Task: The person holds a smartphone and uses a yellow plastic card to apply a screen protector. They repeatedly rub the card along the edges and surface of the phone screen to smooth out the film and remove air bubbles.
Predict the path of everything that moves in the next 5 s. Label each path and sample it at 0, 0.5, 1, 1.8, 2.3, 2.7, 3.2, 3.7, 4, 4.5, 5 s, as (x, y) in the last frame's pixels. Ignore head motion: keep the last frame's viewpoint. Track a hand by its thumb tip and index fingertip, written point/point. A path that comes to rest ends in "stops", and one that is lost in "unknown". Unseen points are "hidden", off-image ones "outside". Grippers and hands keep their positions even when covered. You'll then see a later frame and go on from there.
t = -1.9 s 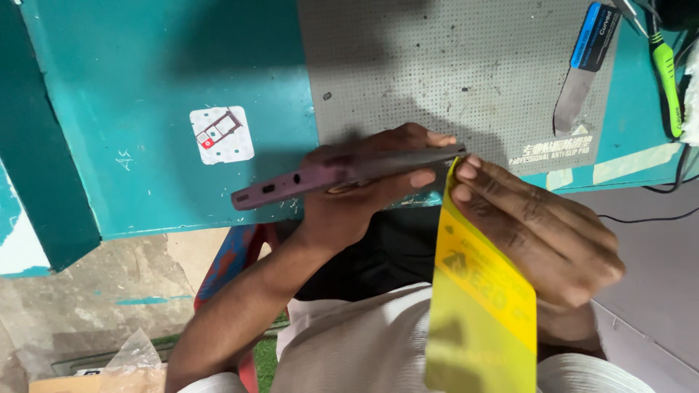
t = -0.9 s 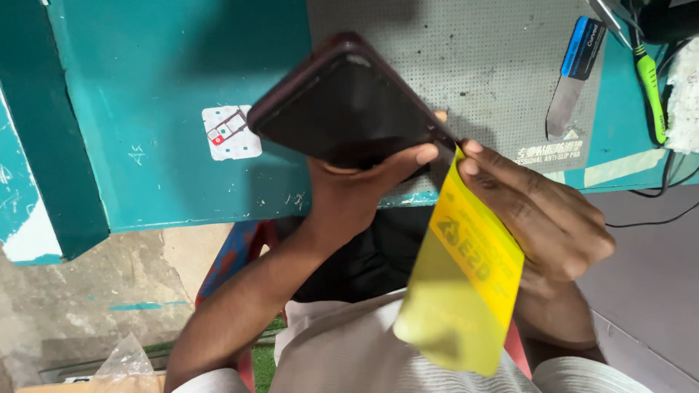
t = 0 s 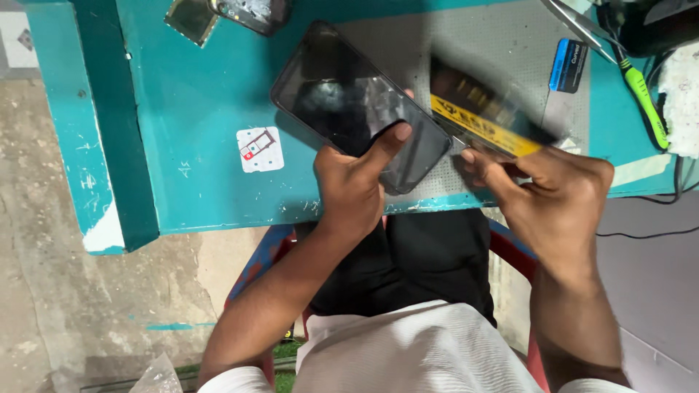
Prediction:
maroon smartphone: (360, 107) (365, 106) (365, 102) (368, 101) (374, 110) (374, 108) (384, 107) (382, 134) (371, 140) (375, 138) (364, 127)
yellow and black plastic card: (489, 111) (483, 121) (505, 106) (475, 143) (556, 160) (486, 185) (529, 181) (460, 262) (419, 270) (389, 245) (378, 213)
left hand: (407, 133)/(400, 110) (408, 138)/(399, 114) (408, 141)/(407, 125) (417, 145)/(413, 121) (422, 146)/(413, 128) (422, 145)/(414, 128) (432, 148)/(425, 131) (431, 172)/(425, 132) (398, 159)/(402, 149) (406, 157)/(408, 144) (422, 140)/(421, 128)
right hand: (478, 153)/(490, 147) (484, 157)/(519, 127) (484, 170)/(534, 154) (551, 149)/(577, 115) (456, 162)/(473, 150) (456, 153)/(463, 142) (448, 151)/(457, 137) (454, 166)/(467, 148) (443, 180)/(448, 174) (450, 185)/(448, 182) (436, 173)/(447, 156)

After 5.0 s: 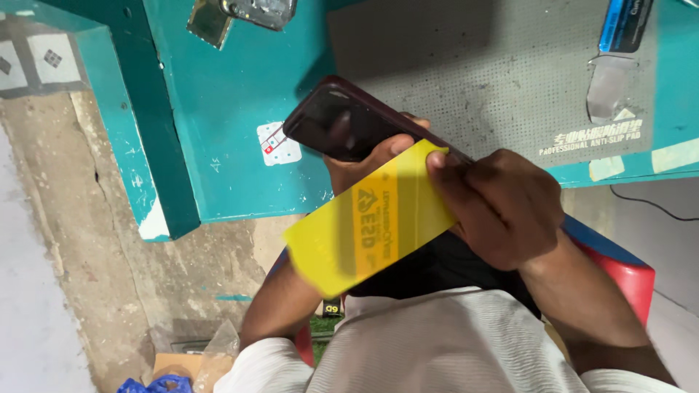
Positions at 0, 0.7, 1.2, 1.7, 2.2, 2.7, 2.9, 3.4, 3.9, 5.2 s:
maroon smartphone: (363, 127) (377, 113) (376, 115) (378, 113) (379, 110) (389, 116) (392, 118) (393, 111) (388, 119) (411, 127)
yellow and black plastic card: (371, 218) (417, 103) (458, 48) (453, 36) (422, 54) (443, 89) (453, 112) (517, 79) (475, 88) (359, 100)
left hand: (424, 137)/(425, 124) (408, 124)/(409, 106) (399, 119)/(396, 101) (399, 117)/(395, 97) (403, 114)/(398, 97) (420, 138)/(416, 119) (421, 136)/(419, 124) (424, 128)/(421, 109) (421, 131)/(419, 112) (393, 135)/(399, 117)
right hand: (435, 174)/(441, 159) (445, 127)/(450, 113) (421, 96)/(436, 99) (422, 138)/(445, 108) (471, 150)/(469, 135) (465, 144)/(468, 138) (471, 135)/(464, 127) (464, 120)/(466, 111) (453, 136)/(455, 125) (453, 176)/(447, 144)

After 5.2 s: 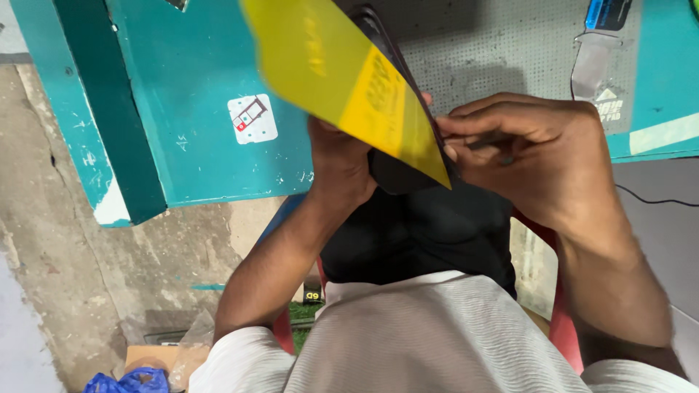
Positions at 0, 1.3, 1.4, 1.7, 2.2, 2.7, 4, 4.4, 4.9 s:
maroon smartphone: (406, 107) (377, 101) (377, 99) (386, 103) (365, 97) (356, 91) (351, 90) (355, 94) (360, 85)
yellow and black plastic card: (352, 79) (497, 79) (492, 87) (512, 141) (516, 164) (521, 195) (399, 248) (431, 247) (436, 245)
left hand: (387, 116)/(393, 97) (415, 115)/(408, 97) (415, 114)/(410, 97) (418, 113)/(410, 94) (394, 106)/(396, 86) (378, 90)/(386, 76) (361, 98)/(367, 87) (377, 106)/(382, 94) (391, 97)/(393, 84)
right hand: (450, 157)/(444, 123) (444, 124)/(459, 109) (442, 118)/(452, 98) (449, 131)/(457, 116) (455, 156)/(459, 141) (450, 159)/(460, 150) (454, 170)/(456, 135) (453, 146)/(457, 122) (457, 138)/(456, 121)

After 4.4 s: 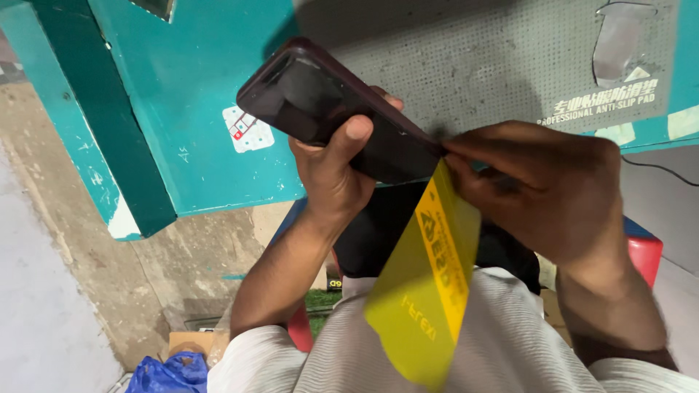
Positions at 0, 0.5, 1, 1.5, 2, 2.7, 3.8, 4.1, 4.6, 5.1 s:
maroon smartphone: (341, 111) (344, 103) (345, 105) (348, 118) (356, 124) (367, 125) (391, 152) (386, 143) (387, 155) (390, 163)
yellow and black plastic card: (428, 273) (433, 271) (422, 261) (429, 275) (482, 253) (481, 255) (497, 273) (484, 254) (495, 280) (476, 291)
left hand: (365, 124)/(372, 106) (378, 117)/(381, 98) (386, 121)/(388, 103) (391, 130)/(389, 106) (405, 135)/(398, 115) (409, 139)/(403, 119) (423, 156)/(408, 112) (424, 154)/(409, 113) (427, 163)/(415, 121) (428, 176)/(419, 133)
right hand: (451, 162)/(454, 137) (454, 154)/(453, 138) (455, 151)/(447, 132) (428, 151)/(431, 134) (432, 137)/(427, 130) (432, 127)/(436, 124) (434, 92)/(431, 52) (427, 82)/(428, 55) (440, 87)/(432, 54) (453, 99)/(445, 77)

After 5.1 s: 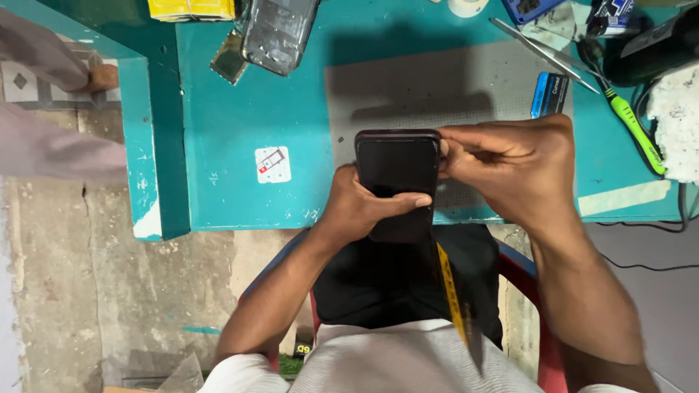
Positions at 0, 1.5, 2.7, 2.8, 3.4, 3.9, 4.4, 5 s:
maroon smartphone: (399, 183) (399, 200) (404, 304) (405, 304) (402, 304) (399, 302) (392, 325) (416, 331)
yellow and black plastic card: (457, 300) (427, 283) outside outside (448, 392) (446, 390) (516, 347) hidden
left hand: (424, 200)/(420, 171) (424, 226)/(403, 182) (420, 327)/(392, 304) (422, 327)/(391, 304) (419, 330)/(391, 302) (421, 323)/(394, 297) (409, 341)/(399, 302) (432, 356)/(425, 316)
right hand: (447, 138)/(443, 122) (449, 181)/(452, 168) (453, 298)/(453, 283) (456, 299)/(455, 286) (458, 305)/(449, 290) (452, 294)/(450, 280) (450, 342)/(442, 318) (447, 314)/(442, 303)

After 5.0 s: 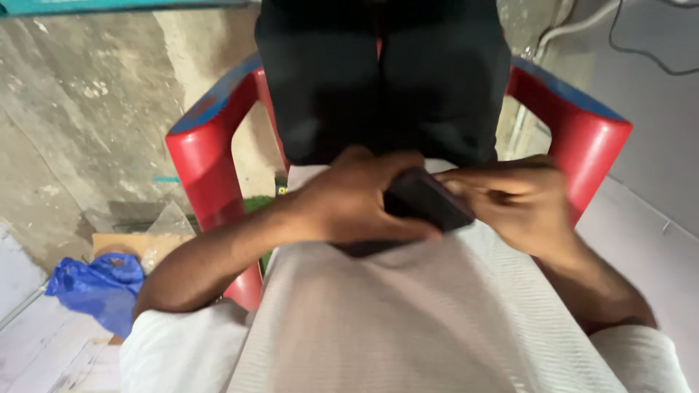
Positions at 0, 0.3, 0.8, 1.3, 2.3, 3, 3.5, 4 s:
maroon smartphone: (413, 212) (408, 204) (404, 192) (399, 189) (418, 234) (423, 226) (421, 232) (415, 241)
left hand: (435, 246)/(425, 194) (422, 234)/(395, 186) (426, 219)/(393, 175) (425, 205)/(389, 175) (432, 267)/(395, 235) (436, 259)/(389, 231) (430, 264)/(390, 235) (423, 268)/(389, 237)
right hand: (454, 184)/(447, 170) (471, 194)/(474, 176) (472, 197)/(480, 165) (460, 175)/(475, 150) (484, 218)/(480, 208) (495, 217)/(485, 197) (500, 237)/(482, 216) (485, 243)/(483, 228)

